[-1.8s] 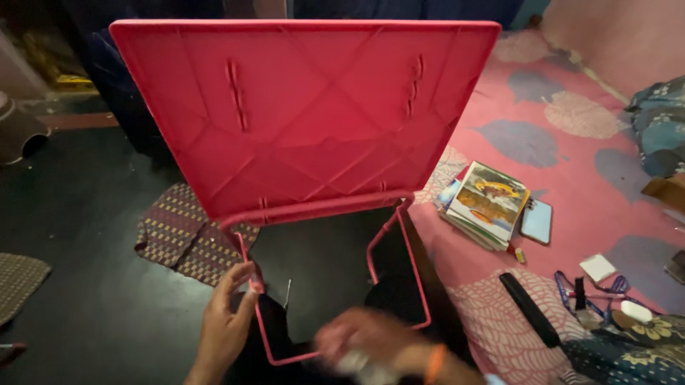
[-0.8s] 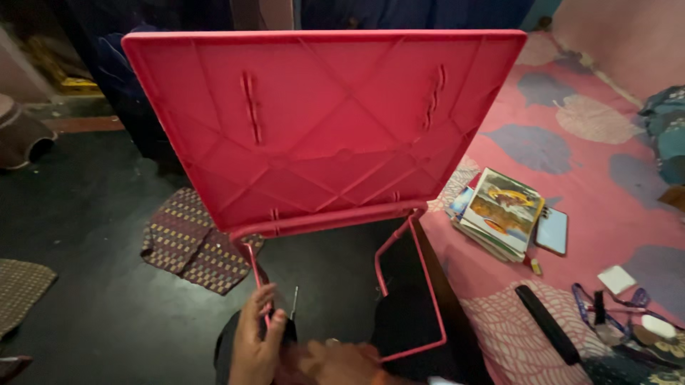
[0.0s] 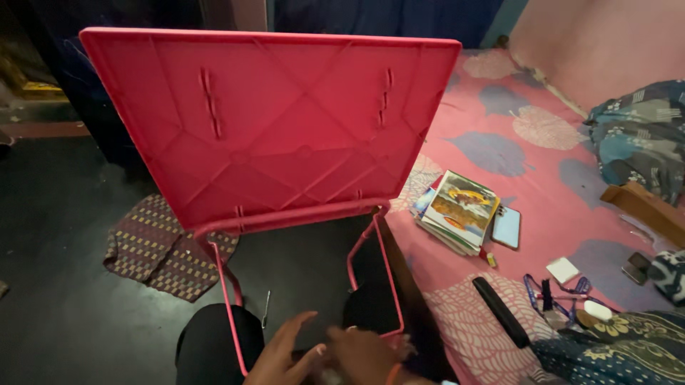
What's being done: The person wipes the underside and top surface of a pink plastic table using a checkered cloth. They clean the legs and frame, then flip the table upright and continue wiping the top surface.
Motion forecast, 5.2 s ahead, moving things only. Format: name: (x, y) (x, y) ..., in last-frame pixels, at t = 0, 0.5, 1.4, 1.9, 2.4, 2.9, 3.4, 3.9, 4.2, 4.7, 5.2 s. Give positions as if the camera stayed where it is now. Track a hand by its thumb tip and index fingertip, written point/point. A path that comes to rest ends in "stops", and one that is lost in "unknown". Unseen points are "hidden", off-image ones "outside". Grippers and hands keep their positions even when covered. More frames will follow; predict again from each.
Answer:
red and beige checkered cloth: (334, 374) (323, 362) (297, 334) (304, 341) (344, 320) (331, 323) (368, 295) (383, 268) (320, 216) (301, 228) (299, 234)
left hand: (322, 347)/(311, 312) (288, 342)/(277, 308) (292, 333)/(300, 313) (297, 332)/(299, 319) (301, 290)/(294, 264) (332, 318)/(332, 277) (367, 317)/(365, 268) (330, 344)/(319, 294) (330, 366)/(324, 345) (331, 377)/(324, 364) (335, 376)/(329, 361)
right hand: (323, 352)/(336, 342) (278, 368)/(272, 345) (322, 346)/(302, 299) (324, 374)/(302, 358) (369, 287)/(342, 279) (345, 312)/(334, 292) (372, 283)/(373, 265) (375, 254)/(376, 236) (311, 216)/(313, 197) (282, 225)/(286, 206) (291, 224)/(293, 213)

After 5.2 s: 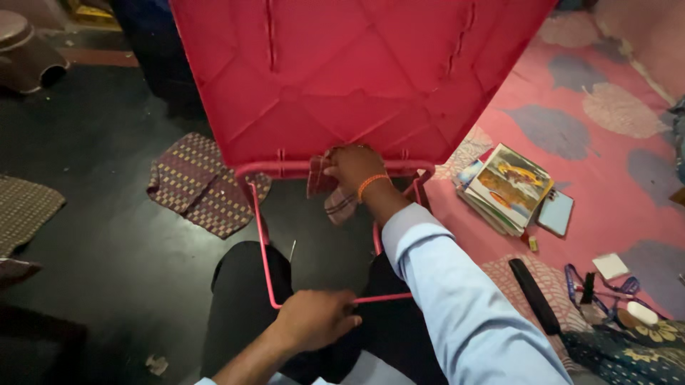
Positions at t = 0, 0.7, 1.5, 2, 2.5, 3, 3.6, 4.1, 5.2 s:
pink plastic folding table: (345, 86) (343, 78) (341, 76) (340, 115) (334, 101) (335, 114) (328, 122) (330, 120) (335, 138)
red and beige checkered cloth: (334, 184) (345, 178) (337, 177) (330, 193) (333, 165) (447, 185) (323, 178) (291, 204) (334, 273)
left hand: (357, 323)/(351, 308) (353, 323)/(347, 307) (356, 325)/(349, 304) (362, 326)/(352, 300) (355, 331)/(345, 311) (335, 310)/(333, 301) (302, 293)/(305, 279) (310, 306)/(310, 289) (288, 277)/(281, 266)
right hand: (327, 173)/(331, 162) (356, 171)/(346, 162) (334, 170)/(336, 156) (338, 180)/(335, 173) (345, 149)/(346, 148) (469, 180)/(452, 170) (316, 191)/(301, 178) (294, 183)/(292, 186) (303, 277)/(297, 271)

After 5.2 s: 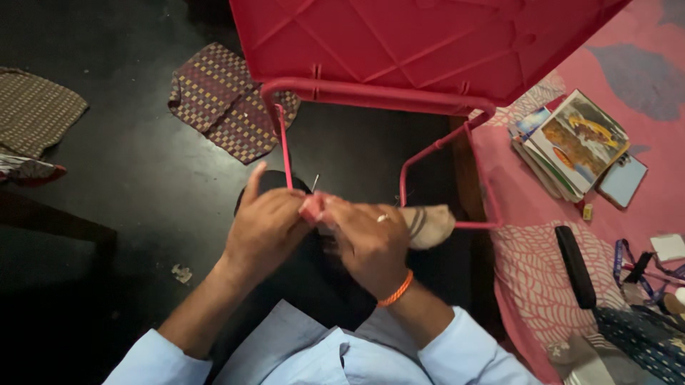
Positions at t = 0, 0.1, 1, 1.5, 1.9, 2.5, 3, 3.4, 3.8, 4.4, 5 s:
pink plastic folding table: (396, 51) (391, 54) outside outside (443, 107) (392, 169) (384, 167) (371, 167) (371, 160) (378, 168) (378, 168)
red and beige checkered cloth: (369, 219) (370, 205) (458, 241) (402, 238) (403, 214) (381, 264) (364, 303) (584, 267) (521, 240) (408, 221) (374, 233)
left hand: (316, 216)/(309, 203) (315, 204)/(306, 189) outside outside (271, 157)/(200, 91) (262, 266)/(227, 240) (261, 287)/(234, 273) (346, 296)/(338, 222) (349, 301)/(361, 210) (337, 252)/(351, 229) (359, 258)/(337, 198)
right hand: (334, 219)/(328, 212) (332, 207)/(329, 196) (472, 230)/(459, 213) (410, 235)/(388, 222) (425, 209)/(411, 195) (376, 260)/(386, 243) (371, 281)/(369, 278) (617, 244)/(618, 237) (479, 253)/(463, 216) (418, 239)/(400, 202) (419, 221)/(420, 203)

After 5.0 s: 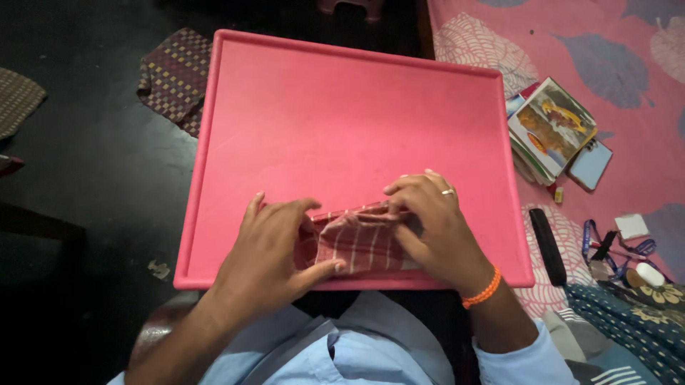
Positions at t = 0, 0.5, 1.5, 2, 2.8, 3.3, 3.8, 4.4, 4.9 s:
red and beige checkered cloth: (353, 240) (428, 257) (351, 209) (262, 174) (243, 93) (231, 142) (222, 217) (217, 235) (228, 106)
left hand: (339, 266)/(315, 206) (353, 234)/(355, 235) (341, 221)/(328, 154) (266, 200)/(247, 131) (237, 64)/(210, 34) (220, 123)/(218, 108) (207, 194)/(205, 174) (201, 234)/(199, 208) (219, 77)/(212, 87)
right hand: (397, 225)/(397, 208) (484, 200)/(500, 167) (313, 227)/(306, 175) (403, 137)/(392, 125) (355, 174)/(350, 158) (351, 181)/(347, 165) (348, 184)/(344, 167) (344, 189)/(342, 174) (331, 195)/(331, 178)

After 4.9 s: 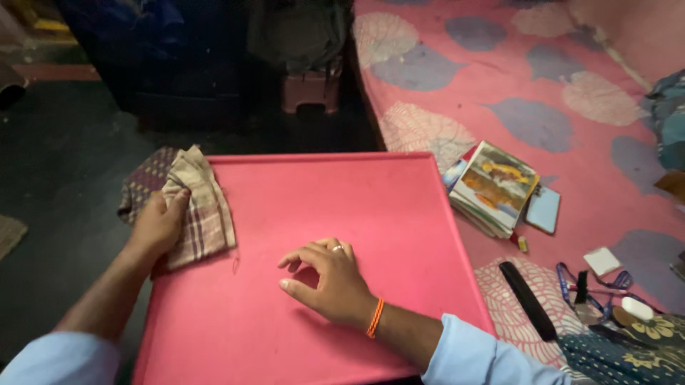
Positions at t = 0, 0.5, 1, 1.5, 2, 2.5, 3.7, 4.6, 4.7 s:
red and beige checkered cloth: (195, 212) (197, 188) (204, 202) (293, 178) (270, 181) (302, 183) (276, 190) (370, 179) (350, 178)
left hand: (184, 190)/(181, 197) (181, 156)/(189, 162) (239, 186)/(214, 156) (332, 147)/(311, 163) (305, 149)/(286, 179) (337, 153)/(319, 174) (257, 142)/(257, 134) (273, 162)/(265, 157) (272, 151)/(265, 152)
right hand: (285, 284)/(286, 267) (285, 283)/(287, 269) (290, 282)/(288, 268) (276, 297)/(282, 277) (288, 290)/(288, 273) (273, 303)/(275, 282) (278, 190)/(281, 161) (344, 151)/(368, 169) (325, 152)/(345, 164)

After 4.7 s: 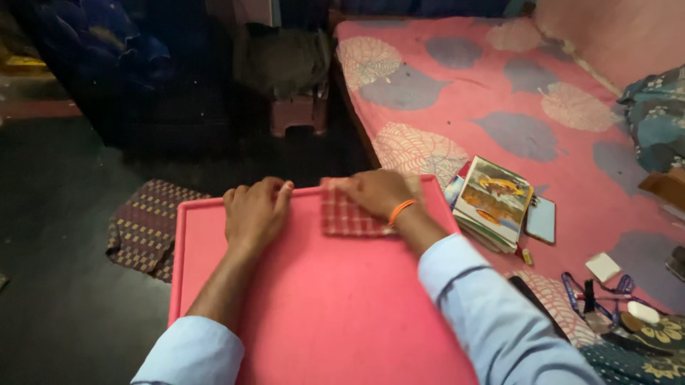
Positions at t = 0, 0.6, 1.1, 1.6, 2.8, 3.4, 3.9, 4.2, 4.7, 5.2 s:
red and beige checkered cloth: (366, 205) (302, 217) (396, 205) (312, 218) (378, 210) (378, 209) (377, 210) (377, 211) (387, 205) (385, 202)
left hand: (288, 186)/(279, 187) (243, 174)/(240, 172) (250, 177)/(251, 182) (241, 175)/(247, 173) (261, 208)/(244, 191) stops
right hand: (340, 182)/(358, 192) (274, 201)/(298, 205) (371, 185)/(396, 192) (280, 200)/(302, 205) (349, 192)/(367, 190) (350, 193)/(365, 182) (350, 192)/(366, 185) (351, 193)/(367, 187) (363, 179)/(390, 195) (365, 174)/(391, 196)

